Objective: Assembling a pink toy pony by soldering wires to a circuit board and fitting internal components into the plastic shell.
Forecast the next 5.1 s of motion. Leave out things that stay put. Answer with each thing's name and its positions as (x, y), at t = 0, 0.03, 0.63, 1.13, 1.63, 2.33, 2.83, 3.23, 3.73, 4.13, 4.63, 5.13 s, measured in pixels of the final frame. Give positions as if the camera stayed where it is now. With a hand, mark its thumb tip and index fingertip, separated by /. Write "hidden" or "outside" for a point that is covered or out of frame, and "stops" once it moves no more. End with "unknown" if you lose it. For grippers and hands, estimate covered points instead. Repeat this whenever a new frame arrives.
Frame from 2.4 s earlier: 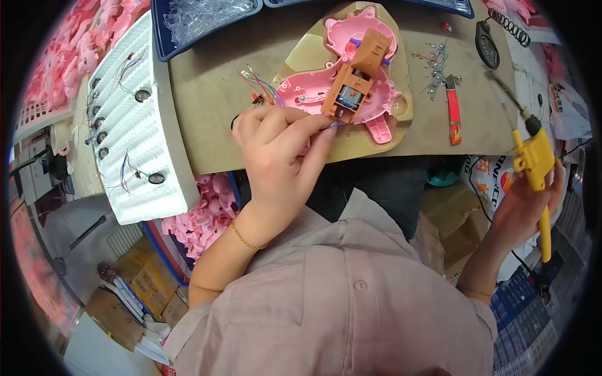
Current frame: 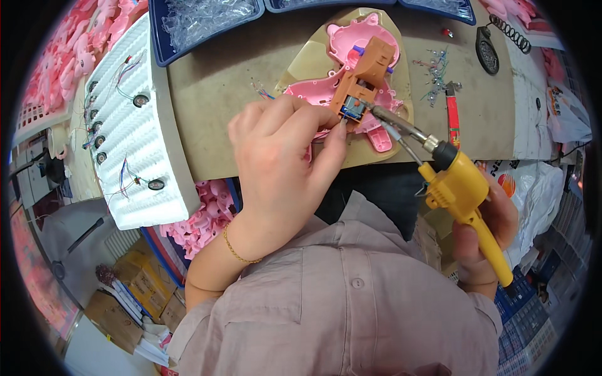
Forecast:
yellow soldering gun: (458, 185) (455, 186) (428, 202) (459, 190) (484, 179) (495, 167) (498, 167) (484, 185) (442, 206) (490, 152) (471, 196) (432, 204)
wire harness with speaker and circuit board: (266, 95) (266, 95) (322, 137) (326, 136) (269, 129) (260, 143) (302, 144) (311, 145) (307, 147) (273, 111) (311, 152) (312, 145)
left hand: (334, 132)/(329, 127) (334, 132)/(329, 127) (332, 129)/(324, 132) (327, 130)/(320, 117) (258, 161)/(248, 150) (254, 174)/(254, 148) (334, 131)/(328, 126) (341, 135)/(337, 133) (338, 134)/(334, 129) (338, 148)/(339, 139) (341, 137)/(335, 132) (343, 135)/(331, 136)
right hand: (455, 244)/(490, 188) (452, 244)/(487, 189) (449, 237)/(425, 189) (476, 241)/(488, 181) (481, 229)/(512, 172) (498, 221)/(523, 173) (499, 213)/(525, 176) (479, 239)/(505, 183) (445, 271)/(483, 208) (458, 259)/(499, 163) (462, 270)/(504, 205) (450, 238)/(427, 182)

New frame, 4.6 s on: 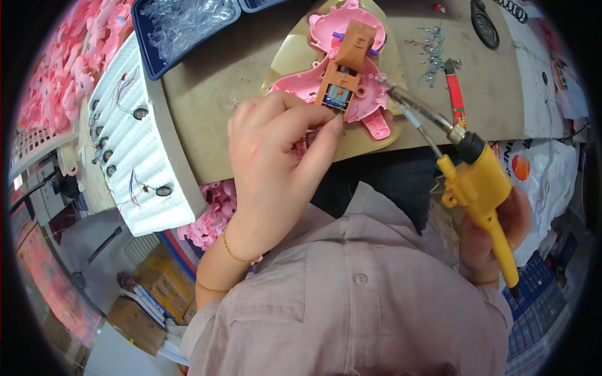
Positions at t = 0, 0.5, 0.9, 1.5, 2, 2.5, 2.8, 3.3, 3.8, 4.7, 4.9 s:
yellow soldering gun: (478, 180) (436, 191) (442, 198) (513, 146) (528, 151) (496, 148) (467, 169) (440, 176) (478, 166) (538, 45) (538, 45)
brown motor gearbox: (346, 68) (346, 68) (346, 68) (346, 68) (342, 92) (313, 78) (313, 78) (313, 78) (313, 78) (313, 78) (323, 102)
wire harness with speaker and circuit board: (301, 147) (301, 140) (302, 139) (259, 124) (276, 124) (294, 124) (295, 120) (295, 122) (307, 108) (279, 169) (276, 155)
left hand: (332, 128)/(326, 124) (333, 126)/(322, 129) (333, 126)/(322, 129) (343, 155)/(356, 120) (340, 80)/(343, 70) (328, 106)/(322, 100) (336, 109)/(326, 108) (332, 109)/(322, 115) (343, 102)/(330, 108) (271, 140)/(265, 132) (270, 140)/(260, 131)
right hand: (471, 261)/(514, 189) (457, 228)/(431, 168) (453, 218)/(428, 169) (525, 185)/(534, 142) (536, 182)/(541, 151) (513, 203)/(518, 143) (473, 240)/(506, 173) (445, 217)/(475, 192) (469, 224)/(495, 164) (375, 65)/(369, 49) (341, 66)/(328, 52)

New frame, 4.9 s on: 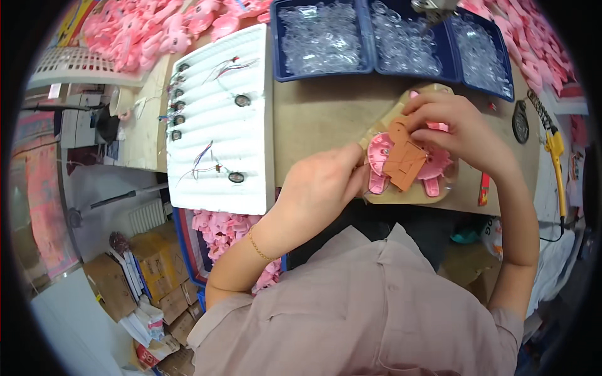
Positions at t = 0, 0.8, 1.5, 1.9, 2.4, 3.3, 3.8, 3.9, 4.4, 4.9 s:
brown motor gearbox: (404, 157) (403, 169) (401, 179) (413, 171) (421, 164) (402, 193) stops
wire harness with speaker and circuit board: (363, 184) (372, 129) (367, 124) (360, 123) (373, 119) (383, 105) (388, 126) (390, 121) (403, 127) (400, 125)
left hand: (360, 171)/(355, 161) (371, 168)/(367, 155) (356, 180)/(364, 157) (351, 185)/(362, 157) (366, 144)/(366, 127) (399, 119)/(388, 108) (392, 136)/(385, 121) (392, 131)/(385, 117) (396, 133)/(396, 124) (399, 131)/(399, 122)
right hand: (423, 137)/(418, 124) (396, 175)/(384, 157) (402, 172)/(392, 151) (369, 158)/(366, 129) (451, 151)/(453, 135) (424, 116)/(424, 104) (428, 158)/(427, 150) (415, 151)/(414, 145) (410, 155)/(407, 146) (409, 150)/(407, 142)

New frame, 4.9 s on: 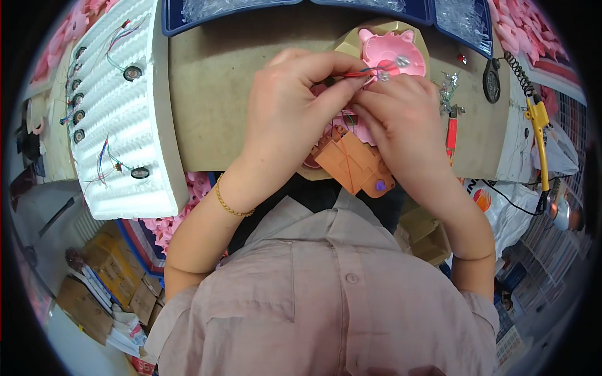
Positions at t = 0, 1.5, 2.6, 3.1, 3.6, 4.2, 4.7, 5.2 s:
brown motor gearbox: (355, 164) (355, 164) (362, 124) (352, 120) (380, 117) (366, 116) stops
wire harness with speaker and circuit board: (350, 76) (348, 66) (312, 72) (312, 72) (312, 72) (313, 73) (343, 88) (374, 82)
left hand: (350, 84)/(348, 72) (350, 79)/(342, 69) (299, 166)/(315, 137) (290, 164)/(309, 131) (346, 142)/(361, 105) (310, 99)/(296, 85) (332, 104)/(333, 86) (344, 99)/(331, 90)
right hand: (362, 109)/(359, 98) (376, 140)/(377, 117) (398, 151)/(373, 99) (386, 147)/(364, 92) (399, 136)/(410, 100) (363, 44)/(356, 48) (406, 82)/(388, 46) (412, 82)/(417, 71)

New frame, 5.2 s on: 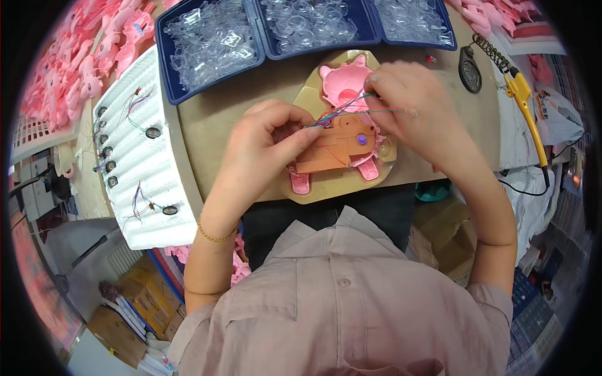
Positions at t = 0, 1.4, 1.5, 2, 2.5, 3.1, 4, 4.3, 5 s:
wire harness with speaker and circuit board: (337, 113) (330, 114) (332, 113) (326, 109) (323, 112) (321, 111) (344, 128) (332, 139) (326, 144)
left hand: (316, 133)/(306, 127) (319, 129)/(318, 124) (319, 127)/(319, 123) (310, 116)/(312, 117) (307, 121)/(309, 122) (312, 120)/(314, 123) (362, 173)/(367, 152) (323, 171)/(331, 151) (334, 185)/(347, 163)
right hand: (374, 102)/(376, 91) (358, 99)/(355, 89) (357, 99)/(357, 91) (353, 98)/(351, 91) (356, 101)/(362, 90) (335, 184)/(326, 169) (399, 176)/(390, 165) (402, 153)/(404, 150) (382, 136)/(382, 127)

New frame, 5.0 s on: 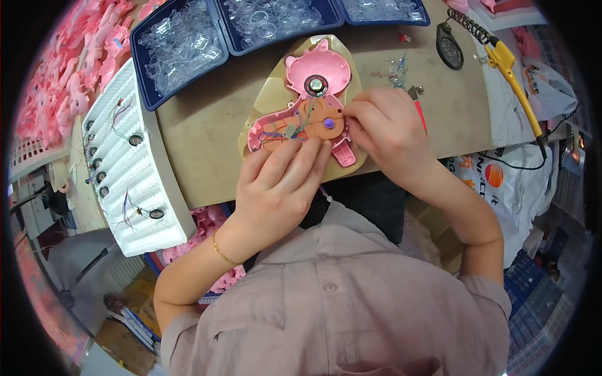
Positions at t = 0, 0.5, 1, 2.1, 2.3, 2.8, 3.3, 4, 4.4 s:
wire harness with speaker and circuit board: (293, 131) (292, 131) (288, 129) (287, 130) (287, 130) (287, 130) (287, 130) (292, 137) (304, 145)
pink pony shell half with blue lever: hidden hidden hidden (95, 52) (80, 87) (214, 172) (199, 117) (204, 150) (249, 122)
small clear plastic ring: hidden hidden hidden (383, 64) (379, 131) hidden hidden hidden hidden
left hand: (308, 173)/(318, 149) (308, 176)/(322, 146) (314, 182)/(324, 154) (77, 44)/(88, 38) (30, 130)/(54, 77) (121, 187)/(161, 95) (69, 231)/(84, 197) (182, 170)/(203, 151) (257, 152)/(251, 130)
right hand: (353, 118)/(351, 108) (357, 128)/(357, 118) (355, 127)/(352, 109) (387, 74)/(378, 44) (380, 148)/(380, 122) (316, 200)/(332, 77) (282, 20)/(269, 17) (336, 194)/(323, 187) (313, 170)/(310, 161)

